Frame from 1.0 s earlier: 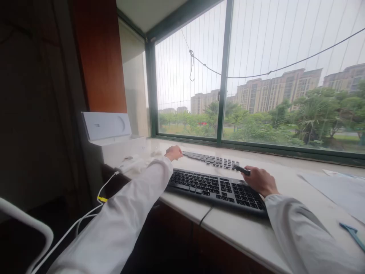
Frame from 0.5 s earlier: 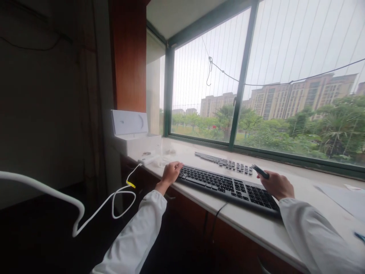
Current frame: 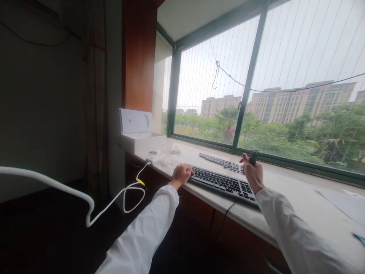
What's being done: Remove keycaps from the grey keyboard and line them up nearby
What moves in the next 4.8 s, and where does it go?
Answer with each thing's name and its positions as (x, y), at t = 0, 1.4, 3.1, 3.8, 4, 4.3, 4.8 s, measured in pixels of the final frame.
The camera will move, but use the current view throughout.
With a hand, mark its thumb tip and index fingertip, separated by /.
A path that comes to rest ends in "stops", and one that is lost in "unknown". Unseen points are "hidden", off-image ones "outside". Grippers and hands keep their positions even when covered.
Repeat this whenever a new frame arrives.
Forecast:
dark grey handheld prying tool: (252, 160) (207, 158) hidden (198, 159) (191, 162) (197, 160) (238, 155)
left hand: (192, 167)/(194, 174) (191, 166)/(194, 173) (192, 167)/(194, 174) (192, 175)/(193, 175) unknown
right hand: (243, 154)/(240, 163) (201, 155)/(200, 161) unknown

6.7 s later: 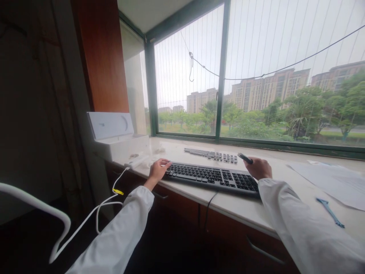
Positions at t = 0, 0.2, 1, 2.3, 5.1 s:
dark grey handheld prying tool: (246, 159) (240, 160) (234, 160) (234, 160) (183, 152)
small grey keycap: (168, 163) (174, 158) hidden hidden hidden
left hand: (171, 163)/(169, 163) (177, 159)/(175, 159) (188, 154)/(187, 150) (188, 152)/(188, 150) (169, 162)/(173, 171)
right hand: (245, 160)/(246, 164) (240, 161)/(242, 164) (238, 161)/(238, 164) (239, 160)/(239, 164) (177, 152)/(178, 158)

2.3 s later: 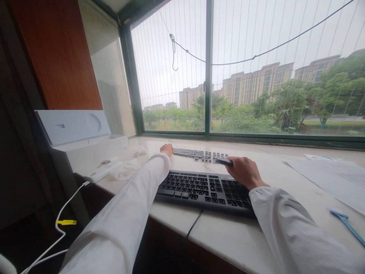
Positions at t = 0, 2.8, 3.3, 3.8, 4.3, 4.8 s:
dark grey handheld prying tool: (224, 162) (159, 156) (154, 157) (145, 159) (143, 163) (144, 166)
left hand: (173, 153)/(173, 150) (139, 173)/(146, 182) (140, 174)/(147, 181) (143, 185)/(147, 183) (143, 186)/(147, 184) (141, 178)/(144, 176)
right hand: (229, 162)/(230, 167) (151, 157)/(152, 165) (145, 158)/(148, 168) (135, 161)/(141, 171) (131, 166)/(139, 176) (130, 164)/(139, 175)

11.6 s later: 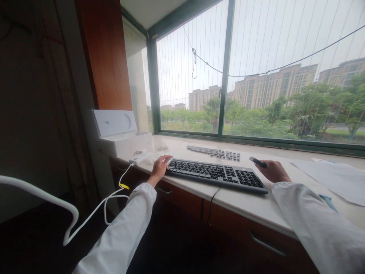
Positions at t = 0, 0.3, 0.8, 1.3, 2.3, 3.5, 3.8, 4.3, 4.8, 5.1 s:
dark grey handheld prying tool: (258, 162) (258, 162) (259, 162) (258, 162) (248, 162) (244, 163) (244, 163) (244, 162) (247, 161) (250, 161)
small grey keycap: (170, 158) (170, 158) (170, 158) (168, 157) (186, 148) hidden hidden hidden hidden hidden
left hand: (169, 158)/(173, 158) (169, 159)/(172, 158) (169, 158)/(172, 158) (168, 157)/(171, 157) (187, 149)/(188, 148) (189, 150)/(190, 149) (189, 149)/(190, 148) (190, 145)/(190, 144) (185, 152)/(186, 155) (171, 162)/(174, 164)
right hand: (255, 164)/(257, 169) (256, 164)/(257, 169) (256, 164)/(258, 169) (256, 165)/(257, 169) (247, 163)/(250, 168) (246, 162)/(245, 165) (247, 163)/(245, 166) (247, 163)/(245, 164) (247, 163)/(247, 165) (248, 164)/(250, 165)

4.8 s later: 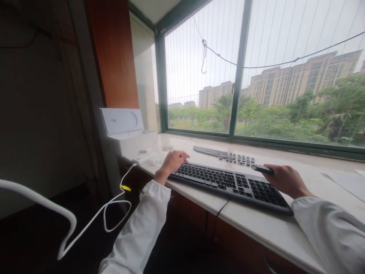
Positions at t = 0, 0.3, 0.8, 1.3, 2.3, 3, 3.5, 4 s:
dark grey handheld prying tool: (263, 169) (267, 169) (252, 157) (191, 149) (187, 150) (176, 152) stops
left hand: (189, 155)/(190, 158) (173, 165)/(176, 168) (172, 168)/(176, 168) (169, 165)/(175, 166) (170, 166)/(175, 167) (170, 169)/(174, 169) (172, 170)/(175, 170) (172, 172)/(175, 169)
right hand: (263, 172)/(263, 174) (264, 172)/(267, 174) (242, 154)/(251, 167) (183, 149)/(183, 156) (180, 151)/(179, 156) (169, 153)/(172, 160) stops

